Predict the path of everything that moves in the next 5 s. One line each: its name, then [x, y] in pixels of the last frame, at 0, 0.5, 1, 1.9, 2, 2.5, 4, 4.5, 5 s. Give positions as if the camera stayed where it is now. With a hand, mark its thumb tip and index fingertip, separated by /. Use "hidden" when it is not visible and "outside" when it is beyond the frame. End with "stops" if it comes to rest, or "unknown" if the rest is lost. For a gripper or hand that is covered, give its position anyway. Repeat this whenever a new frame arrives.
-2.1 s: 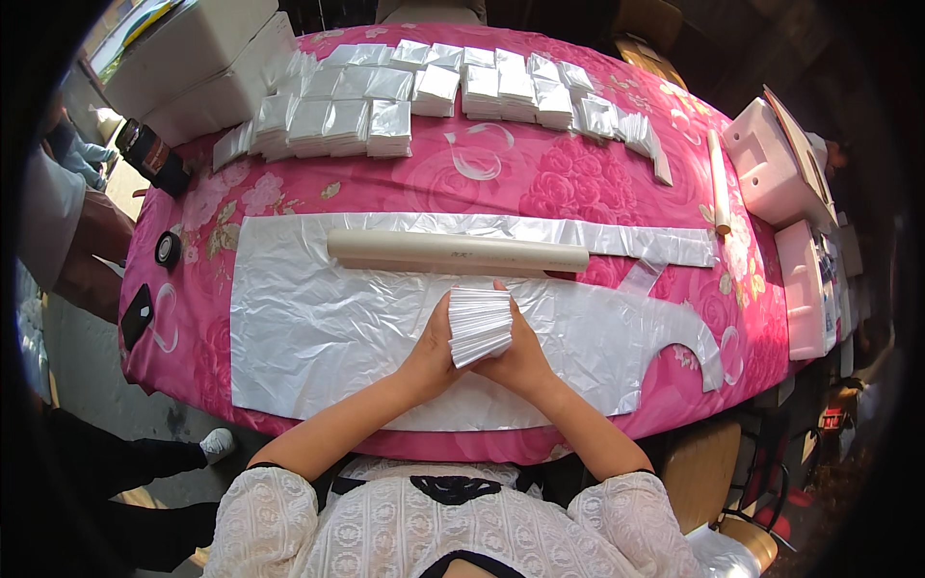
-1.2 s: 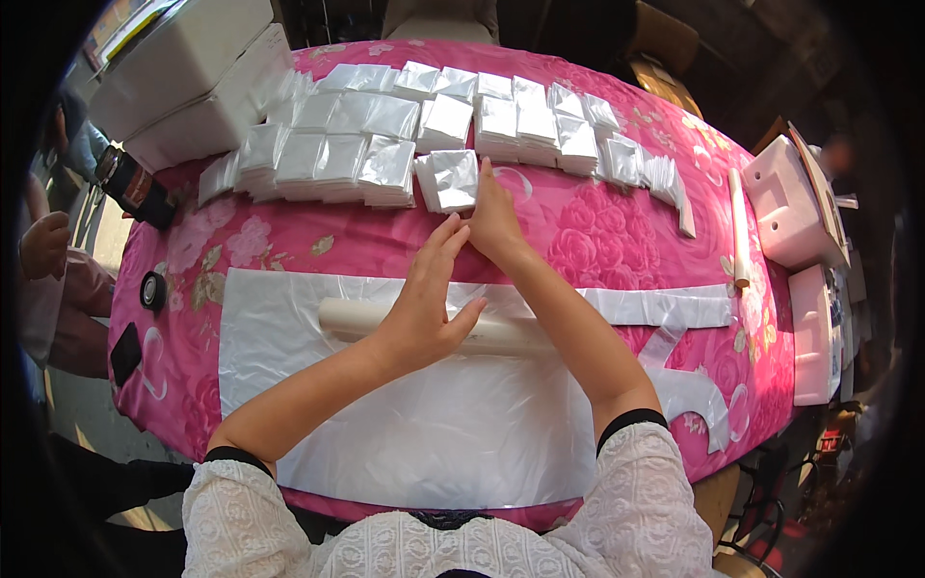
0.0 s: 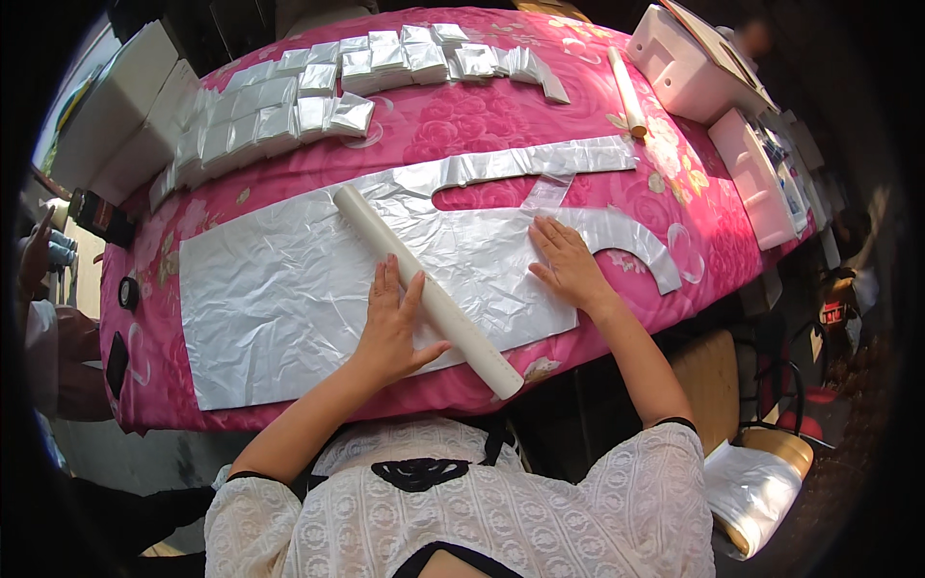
white plastic pipe: [426, 292] [448, 303] [448, 300] [450, 308] [450, 308] [440, 309] [441, 311] [264, 344] [218, 362]
thin translucent plastic apron: [390, 267] [402, 278] [432, 294] [352, 296] [352, 296] [364, 284] [308, 299] [246, 333] [208, 334]
left hand: [444, 343]/[419, 273] [468, 355]/[464, 291] [445, 318]/[448, 300] [341, 311]/[344, 277] [374, 317]/[379, 281] [426, 326]/[415, 277] [401, 348]/[371, 284] [214, 453]/[215, 423] [261, 443]/[238, 424]
right hand: [531, 267]/[534, 228] [643, 256]/[649, 243] [452, 354]/[452, 336] [459, 405]/[484, 393] [459, 405]/[483, 393] [420, 215]/[429, 244] [437, 330]/[413, 284] [274, 359]/[250, 333] [181, 334]/[167, 295]

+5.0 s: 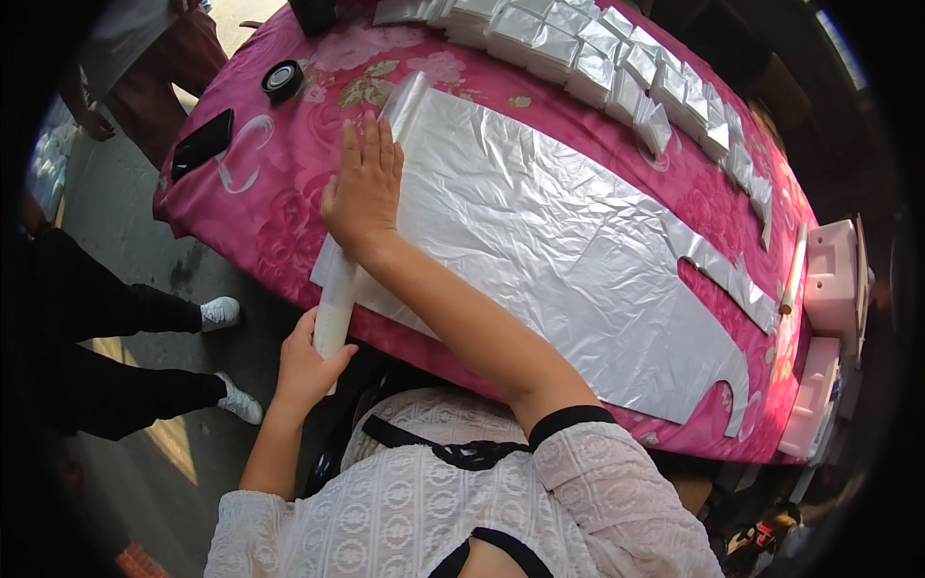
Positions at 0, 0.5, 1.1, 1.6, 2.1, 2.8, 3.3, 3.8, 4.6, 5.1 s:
white plastic pipe: [356, 231] [537, 251] [575, 278] [498, 328] [493, 337] [545, 339] [557, 325] [595, 261] [617, 213] [617, 213]
thin translucent plastic apron: [367, 195] [566, 205] [617, 251] [531, 302] [540, 313] [587, 303] [593, 291] [590, 300] [569, 360] [573, 338]
left hand: [351, 350]/[331, 311] [449, 376]/[506, 361] [536, 347]/[521, 322] [453, 387]/[456, 392] [453, 393]/[456, 398] [502, 352]/[512, 315] [525, 422]/[562, 373] [526, 424]/[560, 376] [529, 395]/[542, 386] [543, 321]/[562, 294]
right hand: [337, 174]/[356, 121] [573, 190]/[542, 164] [578, 258]/[575, 249] [641, 227]/[627, 226] [602, 244]/[600, 251] [642, 226]/[639, 229] [649, 210]/[654, 194] [610, 285]/[616, 249] [577, 355]/[569, 328] [591, 325]/[588, 315]

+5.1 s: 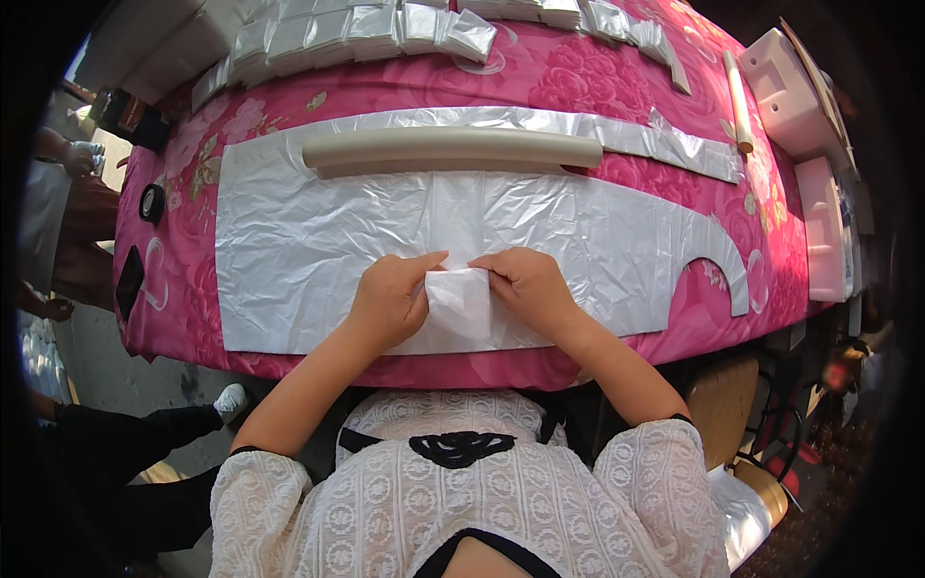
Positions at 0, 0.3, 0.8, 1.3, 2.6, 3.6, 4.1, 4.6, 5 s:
white plastic pipe: [454, 146] [454, 146] [454, 146] [454, 146] [454, 146] [454, 146] [454, 146] [480, 236] [527, 253]
thin translucent plastic apron: [458, 299] [463, 217] [461, 225] [463, 301] [443, 248] [480, 112] [523, 48] stops
thin translucent plastic apron: [434, 238] [434, 238] [434, 238] [434, 238] [434, 238] [434, 238] [434, 238] [434, 238] [520, 231]
left hand: [431, 292]/[437, 257] [452, 278]/[452, 224] [437, 261]/[454, 221] [438, 316]/[454, 279] [469, 284]/[410, 210] [371, 356]/[359, 316] [383, 331]/[379, 290] [497, 324]/[484, 238] [540, 334]/[546, 256]
right hand: [484, 273]/[476, 265] [476, 237]/[486, 258] [490, 246]/[469, 219] [485, 290]/[474, 279] [436, 233]/[446, 183] [496, 111]/[491, 115] [520, 65]/[541, 51] [517, 328]/[518, 286] [716, 256]/[722, 242]

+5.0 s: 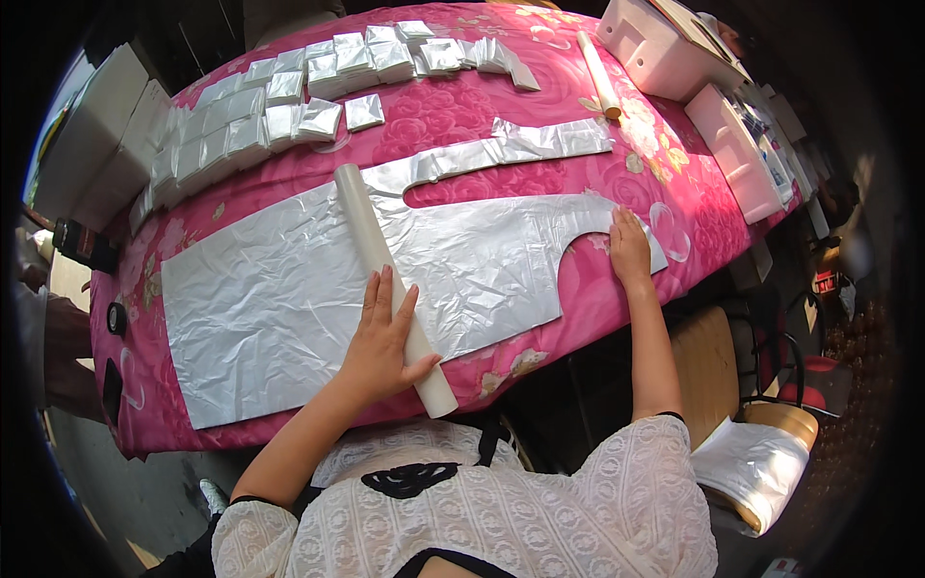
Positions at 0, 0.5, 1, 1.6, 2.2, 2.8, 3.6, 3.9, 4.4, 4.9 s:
white plastic pipe: [392, 290] [390, 292] [405, 288] [418, 287] [412, 293] [412, 293] [420, 293] [305, 322] [213, 366] [198, 343]
thin translucent plastic apron: [405, 275] [401, 279] [342, 308] [331, 296] [337, 284] [320, 270] [286, 301] [271, 305] [206, 347] [177, 306]
left hand: [435, 358]/[413, 288] [430, 340]/[419, 291] [224, 347]/[227, 350] [345, 324]/[339, 285] unknown
right hand: [612, 226]/[615, 210] [473, 296]/[473, 288] [435, 406]/[460, 388] [443, 403]/[463, 397] [392, 172]/[387, 201] [320, 143]/[300, 138] [437, 315]/[415, 271] [263, 436]/[241, 413] [192, 387]/[171, 367] [149, 313]/[157, 296]

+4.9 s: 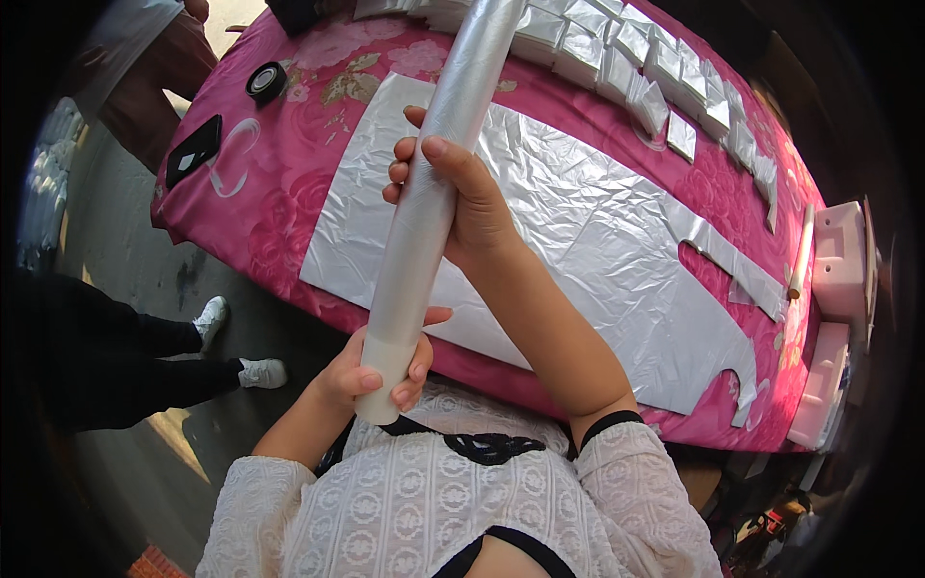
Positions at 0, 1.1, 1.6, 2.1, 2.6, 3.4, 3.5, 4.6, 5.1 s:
white plastic pipe: [426, 210] [468, 312] [467, 315] [450, 324] [491, 362] [557, 291] [557, 291] [589, 199] [597, 189]
thin translucent plastic apron: [441, 152] [503, 285] [513, 290] [539, 274] [577, 265] [571, 262] [574, 262] [577, 289] [553, 348]
left hand: [384, 381]/[445, 309] [429, 382]/[442, 369] [420, 387]/[444, 370] [389, 399]/[409, 388] [393, 375]/[412, 336] [512, 400]/[539, 336] [513, 401]/[540, 336] [515, 404]/[548, 365] [492, 393]/[512, 381]
right hand: [431, 138]/[411, 113] [620, 194]/[605, 194] [577, 209]/[566, 213] [622, 193]/[617, 200] [661, 191]/[655, 196] [636, 231]/[646, 200] [621, 260]/[632, 222] [612, 220]/[608, 190] [577, 343]/[561, 318]

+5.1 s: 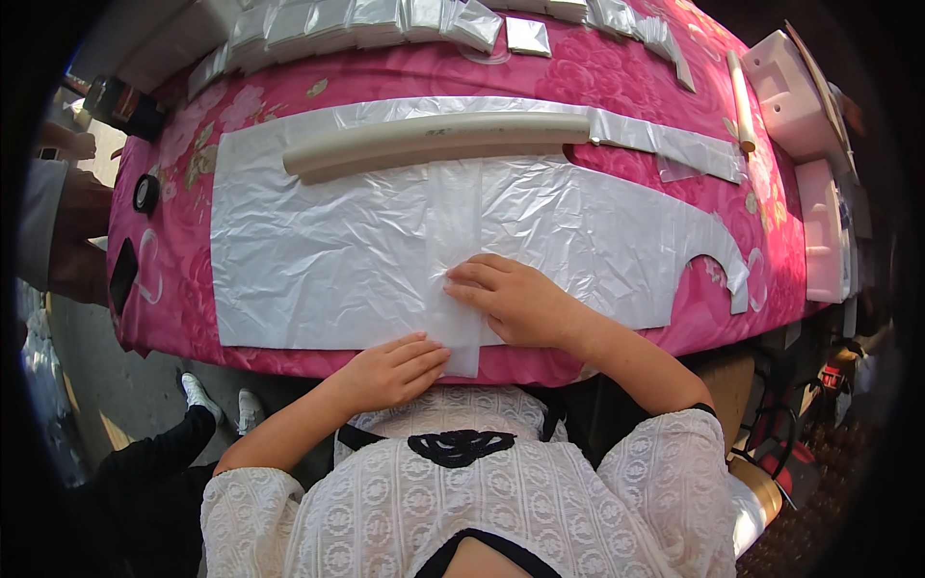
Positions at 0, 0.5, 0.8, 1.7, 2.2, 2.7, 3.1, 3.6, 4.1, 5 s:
thin translucent plastic apron: [454, 318] [452, 331] [458, 274] [458, 217] [459, 298] [451, 241] [455, 234] [460, 233] [451, 236] [529, 38]
left hand: [427, 382]/[441, 364] [423, 327]/[448, 285] [434, 280]/[435, 243] [434, 261]/[449, 222] [434, 318]/[446, 280] [432, 250]/[392, 200] [475, 277]/[464, 212] [498, 292]/[453, 202] [392, 351]/[398, 327] [385, 345]/[386, 319]
right hand: [488, 301]/[454, 283] [481, 298]/[458, 278] [483, 269]/[476, 260] [489, 235]/[466, 208] [485, 288]/[474, 279] [471, 236]/[484, 259] [473, 232]/[485, 258] [475, 251]/[489, 257] [404, 255]/[407, 190] [547, 45]/[541, 52]

